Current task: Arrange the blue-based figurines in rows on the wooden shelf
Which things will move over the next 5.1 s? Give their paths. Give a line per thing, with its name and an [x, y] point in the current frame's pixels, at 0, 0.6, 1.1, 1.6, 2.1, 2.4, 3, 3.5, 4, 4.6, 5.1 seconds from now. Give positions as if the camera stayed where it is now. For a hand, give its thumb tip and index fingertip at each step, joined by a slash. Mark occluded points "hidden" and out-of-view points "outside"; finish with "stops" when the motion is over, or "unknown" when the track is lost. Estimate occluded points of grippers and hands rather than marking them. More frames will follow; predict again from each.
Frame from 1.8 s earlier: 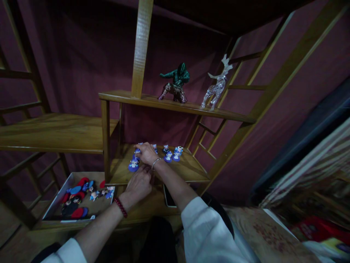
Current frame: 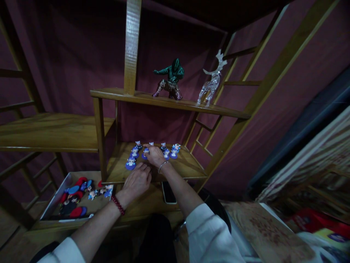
right hand: [144, 154]/[143, 145] [134, 152]/[132, 147] [132, 151]/[130, 146] [130, 151]/[129, 147] [137, 151]/[136, 143] [145, 154]/[145, 145] [146, 154]/[144, 148] [144, 154]/[143, 148] [146, 154]/[146, 145] [166, 152]/[166, 145] [166, 154]/[164, 147]

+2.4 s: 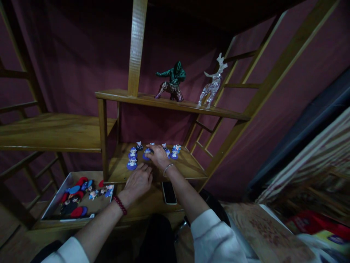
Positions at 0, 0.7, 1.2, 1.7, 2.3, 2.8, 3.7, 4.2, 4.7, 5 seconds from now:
blue-based duck figurine: [168, 153] [168, 153] [168, 153] [168, 153] [168, 153] [166, 156] [158, 154] stops
right hand: [146, 155]/[146, 146] [147, 155]/[145, 149] [145, 155]/[144, 148] [147, 155]/[146, 146] [167, 152]/[166, 146] [167, 154]/[165, 148] [158, 153]/[156, 147] [157, 154]/[157, 146] [176, 151]/[177, 145] [175, 154]/[175, 148]

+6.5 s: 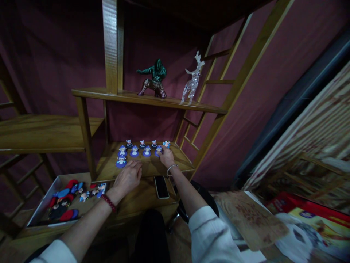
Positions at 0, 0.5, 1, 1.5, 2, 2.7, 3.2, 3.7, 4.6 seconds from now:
round blue figurine base: hidden hidden hidden hidden hidden hidden [89, 195] [81, 202] hidden
left hand: [141, 169]/[144, 165] [141, 169]/[143, 165] [134, 181]/[142, 178] [88, 220]/[97, 216] [50, 219]/[60, 214] [64, 205]/[72, 202] unknown
right hand: [158, 152]/[158, 146] [159, 152]/[161, 144] [149, 172]/[147, 169] [95, 213]/[92, 213] [76, 208]/[74, 206] [91, 195]/[90, 191] [89, 198]/[90, 191] [87, 198]/[83, 197] [83, 197]/[79, 196]

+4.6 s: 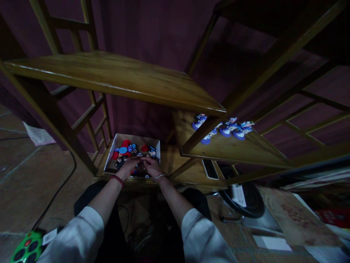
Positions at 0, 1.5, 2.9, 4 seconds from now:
right hand: [144, 161]/[139, 159] [133, 151]/[133, 149] [141, 158]/[136, 156] [145, 164]/[145, 157]

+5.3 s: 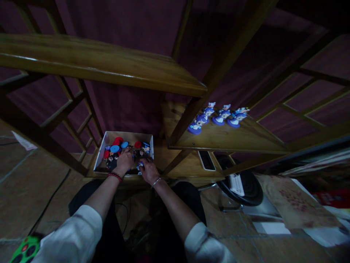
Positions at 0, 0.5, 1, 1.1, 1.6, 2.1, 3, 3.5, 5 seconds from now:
round blue figurine base: hidden hidden [128, 167] [128, 167] [128, 167] [129, 163] [131, 157] [132, 162] [131, 161]
left hand: [132, 157]/[135, 153] [134, 156]/[136, 153] [122, 157]/[126, 156] [122, 162]/[125, 161] [126, 169]/[125, 161] [128, 171]/[126, 160] [133, 160]/[132, 158] [133, 160]/[131, 160] [134, 155]/[134, 156]
right hand: [141, 167]/[138, 162] [142, 166]/[138, 161] [141, 166]/[138, 161] [140, 167]/[138, 161] [140, 166]/[138, 160] [140, 167]/[138, 160] [144, 161]/[143, 154] stops

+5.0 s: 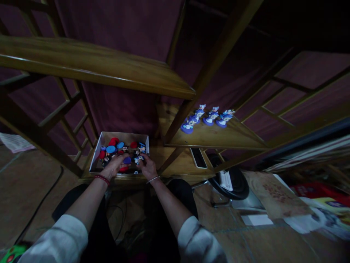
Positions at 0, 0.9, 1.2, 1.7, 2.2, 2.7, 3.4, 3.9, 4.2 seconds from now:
left hand: [130, 155]/[130, 156] [133, 167]/[133, 160] [135, 167]/[135, 159] [134, 166]/[136, 157] [134, 166]/[135, 159] [135, 166]/[135, 160] [135, 169]/[138, 162] [133, 170]/[135, 165] [133, 169]/[134, 165]

